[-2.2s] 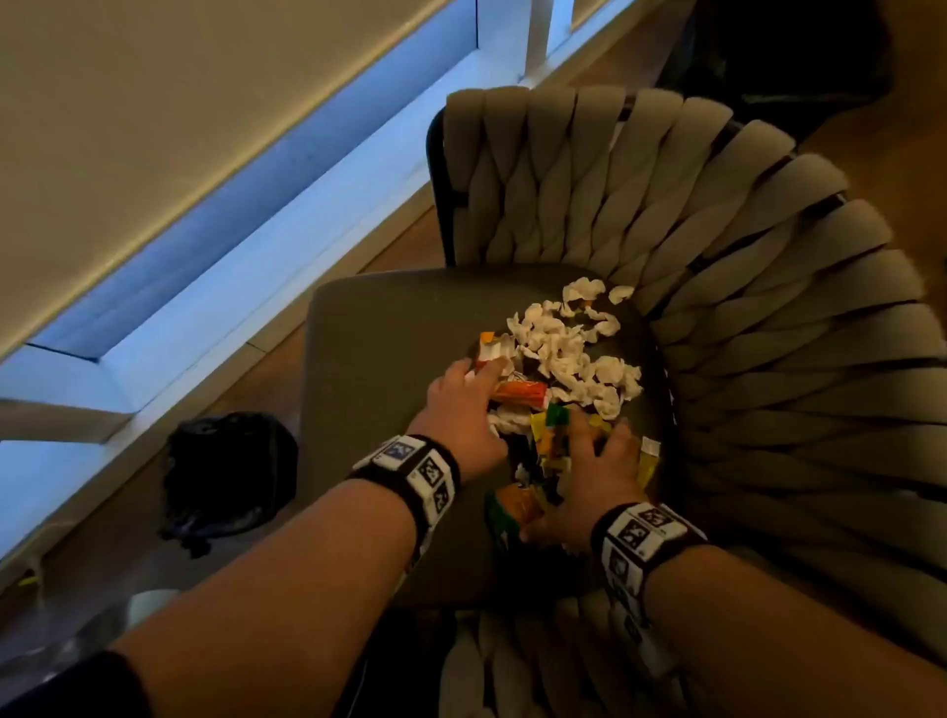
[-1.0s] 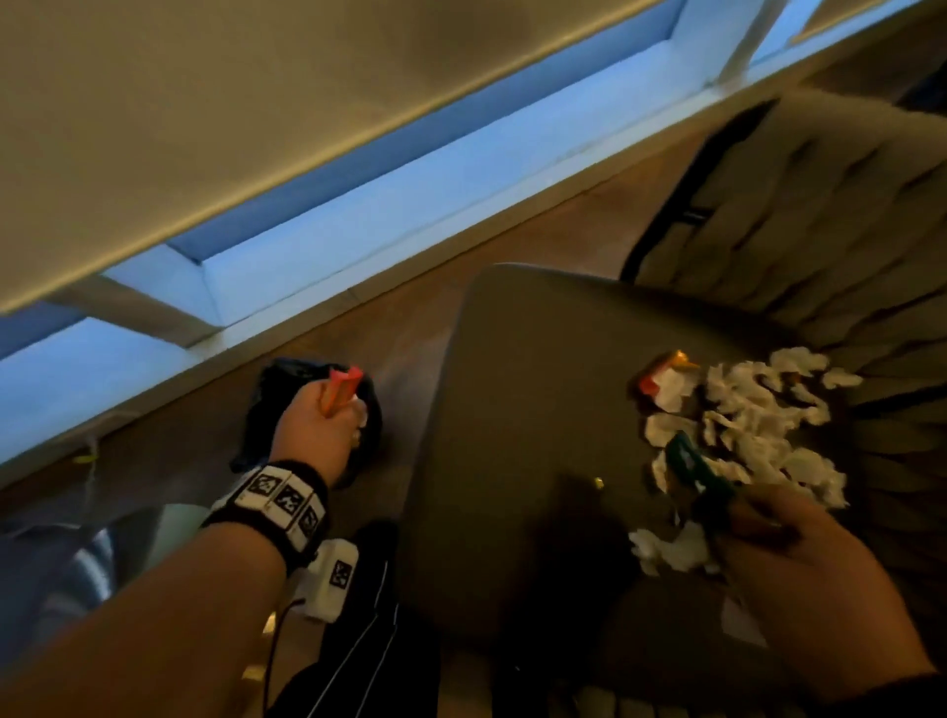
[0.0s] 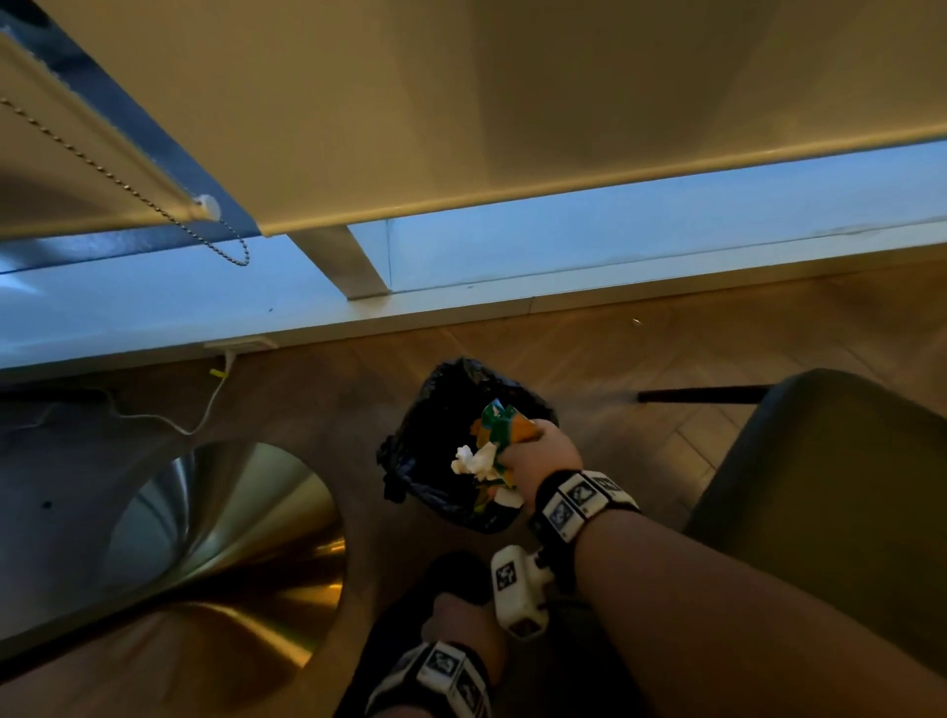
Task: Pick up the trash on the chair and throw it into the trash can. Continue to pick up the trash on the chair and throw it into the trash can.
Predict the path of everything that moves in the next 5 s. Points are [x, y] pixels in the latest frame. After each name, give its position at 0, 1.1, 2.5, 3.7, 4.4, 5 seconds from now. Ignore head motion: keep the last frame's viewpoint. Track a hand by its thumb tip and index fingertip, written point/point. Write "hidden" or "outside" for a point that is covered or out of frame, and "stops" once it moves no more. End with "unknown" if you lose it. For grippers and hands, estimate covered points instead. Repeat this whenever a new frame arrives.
small red and gold wrapper: outside outside outside [427, 438] hidden hidden
large bunch of crumpled tissues: outside outside outside [838, 676] [517, 455] hidden
left hand: [479, 590]/[463, 597] outside outside [466, 446]/[459, 449] [473, 592]/[457, 603] [542, 471]/[534, 469]
right hand: [503, 452]/[505, 442] outside outside outside [533, 453]/[530, 449] [760, 514]/[748, 500]

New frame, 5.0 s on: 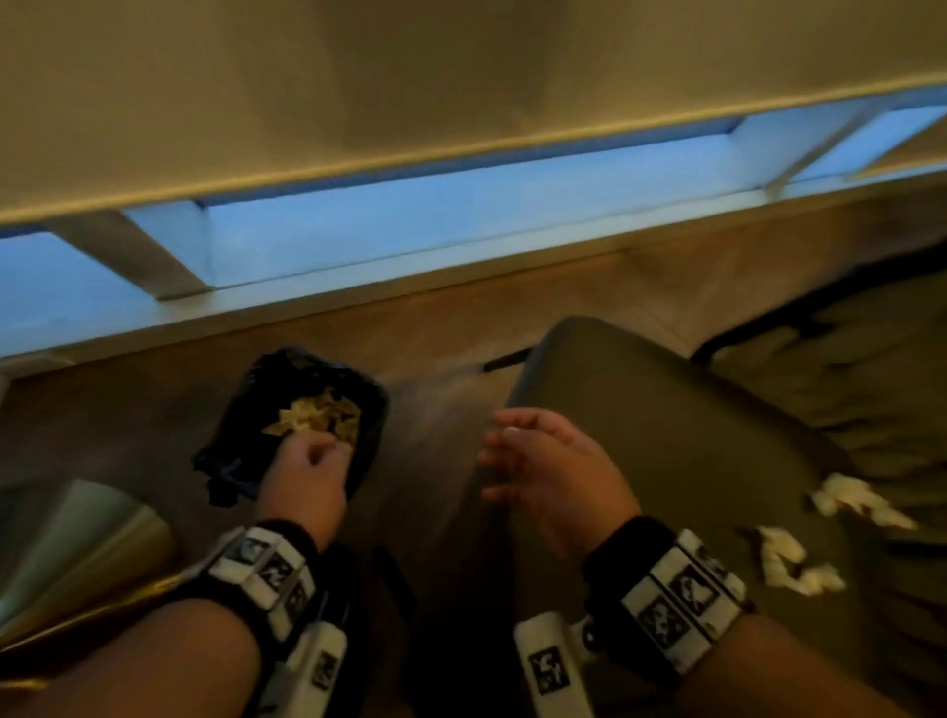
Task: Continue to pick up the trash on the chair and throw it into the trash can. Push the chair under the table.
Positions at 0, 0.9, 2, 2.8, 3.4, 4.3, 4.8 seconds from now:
small bunch of tissue scraps: [829, 533] [880, 549] [751, 591] [287, 436] hidden hidden hidden
gray woven-back chair: [755, 496] [755, 496] [755, 496] [755, 496] [755, 496] [785, 560] [803, 600]
left hand: [342, 439]/[338, 439] [772, 658]/[781, 644] [625, 504]/[646, 503] [287, 431]/[279, 436] [270, 419]/[265, 413] unknown
right hand: [504, 436]/[494, 426] [827, 516]/[832, 477] [675, 519]/[665, 529] [402, 540]/[418, 475] [405, 535]/[422, 490] unknown

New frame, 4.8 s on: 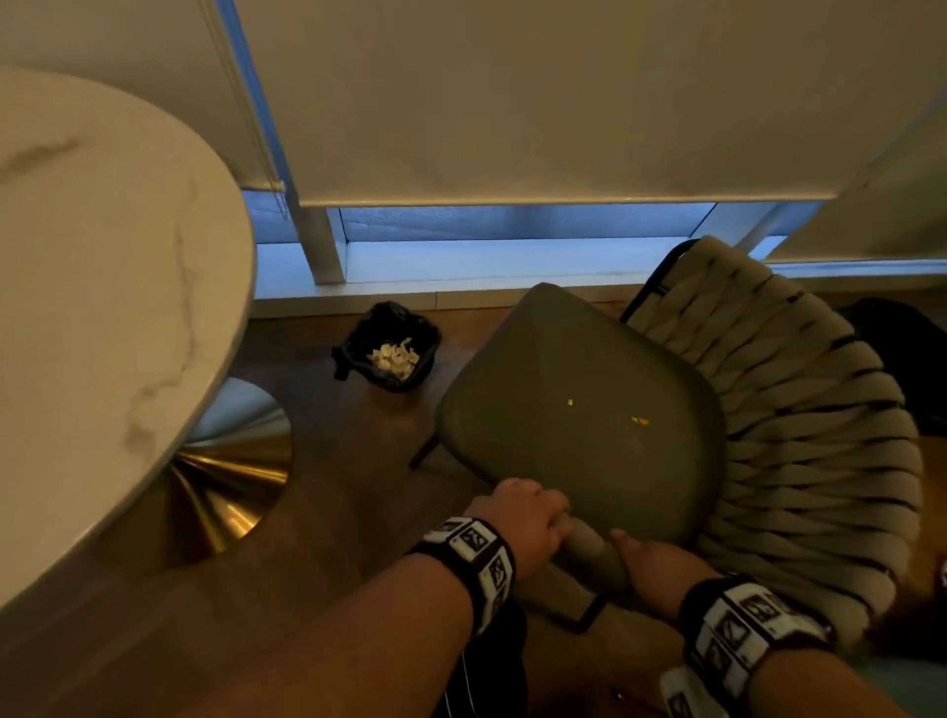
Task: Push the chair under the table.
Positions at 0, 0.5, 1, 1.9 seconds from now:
gray woven-back chair: [666, 437] [590, 510] [529, 548] [442, 620]
left hand: [569, 521]/[560, 519] [401, 618]/[398, 622] [324, 677]/[287, 644] outside
right hand: [617, 574]/[609, 525] [458, 711]/[459, 659] [534, 462]/[547, 449] [532, 425]/[513, 395]

